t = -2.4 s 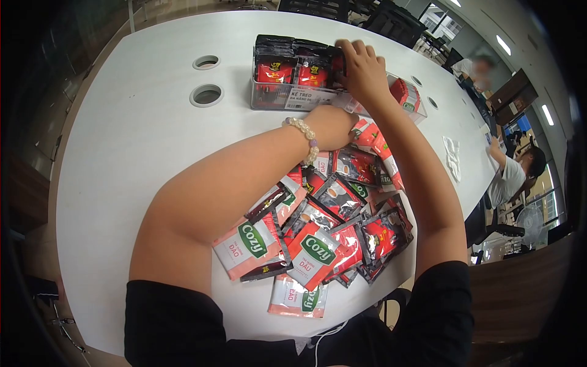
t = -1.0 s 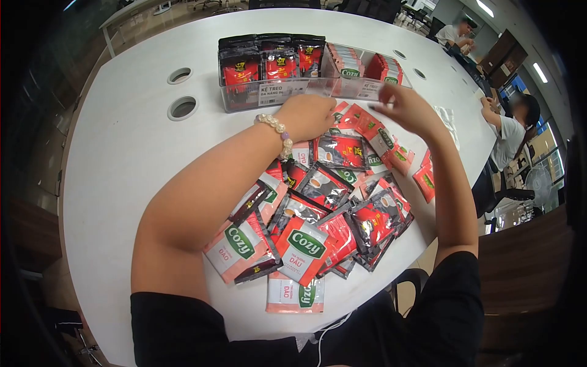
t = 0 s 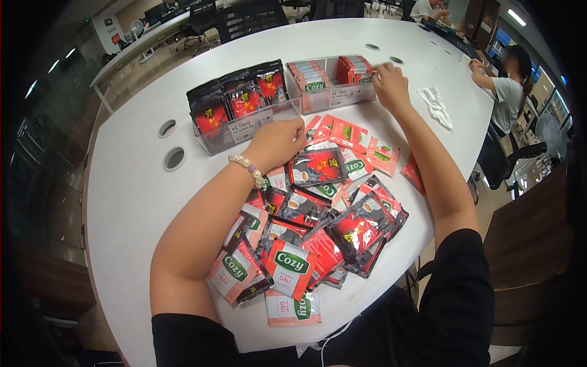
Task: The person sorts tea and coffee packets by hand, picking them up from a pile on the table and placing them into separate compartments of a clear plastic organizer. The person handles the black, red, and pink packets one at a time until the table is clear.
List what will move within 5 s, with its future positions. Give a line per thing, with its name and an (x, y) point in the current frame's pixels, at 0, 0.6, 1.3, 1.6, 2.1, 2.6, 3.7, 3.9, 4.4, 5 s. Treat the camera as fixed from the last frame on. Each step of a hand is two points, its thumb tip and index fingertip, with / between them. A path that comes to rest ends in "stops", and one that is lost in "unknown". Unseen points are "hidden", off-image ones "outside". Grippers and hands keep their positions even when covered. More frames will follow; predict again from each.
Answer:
red Cozy tea packet: (413, 174) (413, 174) (421, 179) (438, 172) (440, 153) (401, 62) (376, 78) (372, 78) (370, 81) (373, 97)
left hand: (303, 138)/(297, 135) (303, 138)/(297, 135) (303, 139)/(296, 135) (303, 139)/(297, 136) (304, 137)/(303, 130) (302, 131)/(309, 103) (302, 129)/(306, 105) (304, 130)/(306, 101) (296, 124)/(299, 99) (297, 126)/(301, 101)
right hand: (373, 75)/(370, 71) (361, 77)/(355, 69) (419, 184)/(418, 160) (445, 165)/(448, 154) (442, 168)/(463, 145) (413, 74)/(414, 66) (389, 83)/(387, 63) (387, 84)/(381, 64) (381, 92)/(370, 72) (382, 89)/(380, 87)

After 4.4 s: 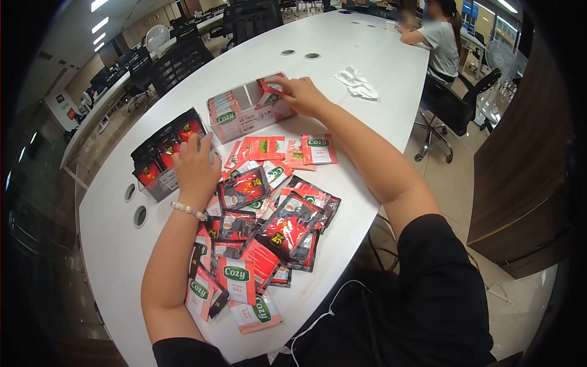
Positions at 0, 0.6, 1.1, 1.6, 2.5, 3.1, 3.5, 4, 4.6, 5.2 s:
red Cozy tea packet: (271, 92) (279, 104) (275, 104) (271, 104) (271, 104) hidden hidden hidden hidden hidden
red Cozy tea packet: (318, 150) (318, 150) (318, 150) (318, 150) (295, 133) (275, 99) (279, 101) (283, 104) stops
black and red coffee packet: (244, 188) (244, 188) (244, 188) (244, 188) (244, 188) (244, 188) (244, 188) (244, 188) (239, 170) (175, 128)
left hand: (215, 157)/(209, 136) (216, 158)/(211, 137) (215, 158)/(211, 138) (215, 158)/(211, 138) (215, 159)/(212, 139) (215, 159)/(212, 140) (215, 159)/(212, 141) (216, 157)/(212, 138) (228, 151)/(227, 137) (177, 133)/(170, 128)
right hand: (283, 97)/(268, 84) (282, 94)/(281, 92) (260, 119)/(258, 103) (289, 143)/(284, 122) (299, 114)/(300, 114) (274, 96)/(270, 92) (262, 116)/(264, 102) (258, 163)/(248, 141) (245, 167)/(237, 149) (236, 124)/(233, 102)

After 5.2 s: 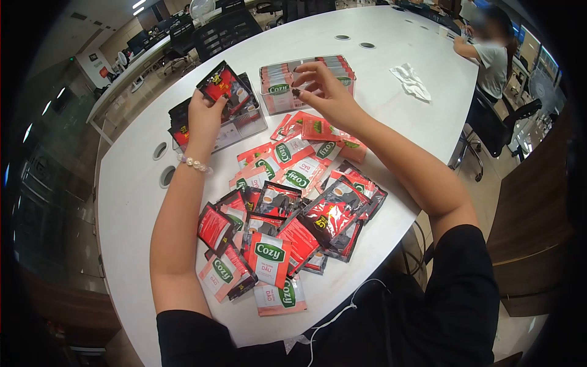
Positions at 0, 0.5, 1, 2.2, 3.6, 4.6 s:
black and red coffee packet: (224, 90) (233, 93) (239, 102) hidden hidden hidden
black and red coffee packet: (279, 200) (279, 200) (279, 200) (285, 82) (227, 105) hidden
left hand: (226, 96)/(218, 89) (229, 103)/(222, 98) (248, 106)/(242, 96) (238, 103)/(232, 95) (219, 108)/(216, 92) (220, 110)/(221, 102)
right hand: (297, 96)/(296, 73) (292, 107)/(287, 83) (298, 151)/(288, 134) (301, 87)/(297, 79) (239, 100)/(223, 89) (245, 261)/(212, 241)

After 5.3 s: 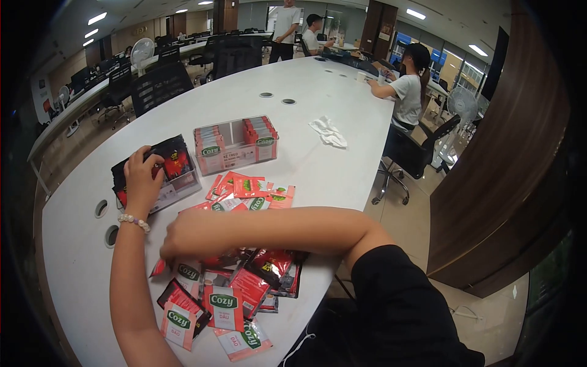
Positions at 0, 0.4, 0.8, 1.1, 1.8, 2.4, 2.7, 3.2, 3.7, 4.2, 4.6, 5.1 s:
black and red coffee packet: (161, 265) (196, 150) (188, 141) (173, 165) (172, 168) hidden hidden hidden hidden hidden hidden hidden
black and red coffee packet: (176, 258) (176, 258) (176, 258) (176, 258) (182, 253) (159, 156) (157, 147) (176, 163) stops
black and red coffee packet: (212, 249) (212, 249) (212, 249) (212, 249) (212, 249) (212, 249) (212, 249) (213, 250) (190, 167) (147, 171) (152, 176) (152, 177)
left hand: (158, 170)/(158, 162) (168, 160)/(174, 147) (163, 161)/(160, 148) (150, 176)/(148, 161) (151, 174)/(150, 164) (151, 148)/(161, 153) (157, 151)/(157, 140) (169, 170)/(161, 149) (170, 161)/(175, 155) (141, 173)/(137, 165) (146, 180)/(145, 167) (147, 173)/(145, 169)
right hand: (185, 257)/(175, 252) (216, 144)/(208, 133) (197, 141)/(192, 130) (180, 163)/(169, 157) (193, 249)/(188, 239) (184, 167)/(182, 160) (191, 172)/(185, 163) (225, 239)/(220, 224) (208, 171)/(208, 166) (214, 161)/(212, 137) (242, 222)/(238, 210) (260, 250)/(257, 244)

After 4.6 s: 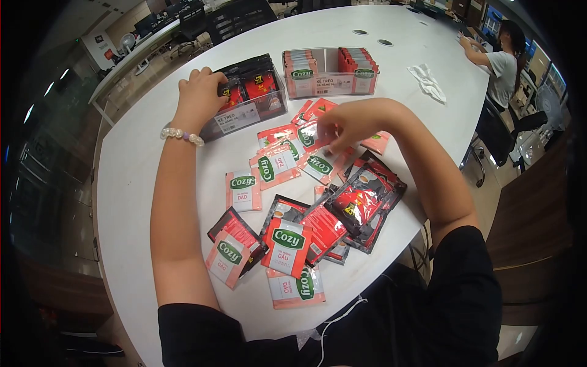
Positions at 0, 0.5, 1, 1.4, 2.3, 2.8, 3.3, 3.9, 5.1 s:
black and red coffee packet: (363, 196) (363, 198) (365, 204) (297, 111) (254, 89) hidden hidden hidden hidden
red Cozy tea packet: (343, 117) (343, 117) (343, 117) (343, 117) (343, 114) (374, 46) (377, 56) (359, 76) hidden
pink Cozy tea packet: (375, 140) (375, 140) (375, 140) (375, 140) (375, 140) (375, 140) (375, 140) (375, 140) (340, 71)
left hand: (222, 98)/(221, 85) (223, 92)/(222, 88) (230, 67)/(229, 57) (274, 93)/(280, 88) (257, 88)/(252, 77) (255, 89)/(253, 81) stops
right hand: (330, 153)/(326, 140) (345, 190)/(342, 182) (352, 206)/(346, 197) (305, 106)/(309, 105) (355, 128)/(338, 107) (377, 52)/(378, 37) (390, 55)/(383, 43) (354, 76)/(349, 62) (348, 60)/(344, 60)

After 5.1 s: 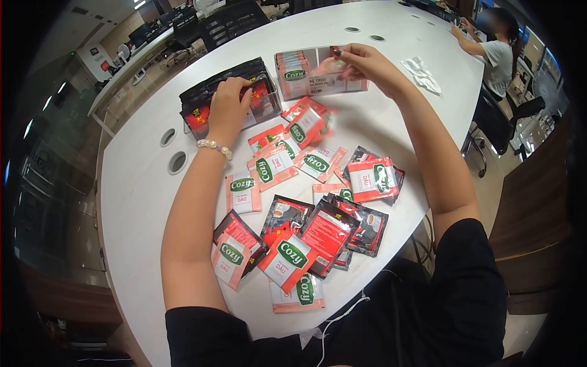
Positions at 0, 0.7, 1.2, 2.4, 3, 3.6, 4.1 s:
pink Cozy tea packet: (330, 69) (294, 75) (296, 83) (296, 83) hidden hidden hidden
pink Cozy tea packet: (272, 168) (272, 168) (272, 168) (297, 58) (292, 79) stops
right hand: (338, 58)/(334, 58) (298, 66)/(298, 68) (271, 162)/(257, 141) (307, 58)/(302, 50) (294, 81)/(293, 67) (293, 78)/(294, 55) (297, 144)/(292, 126)

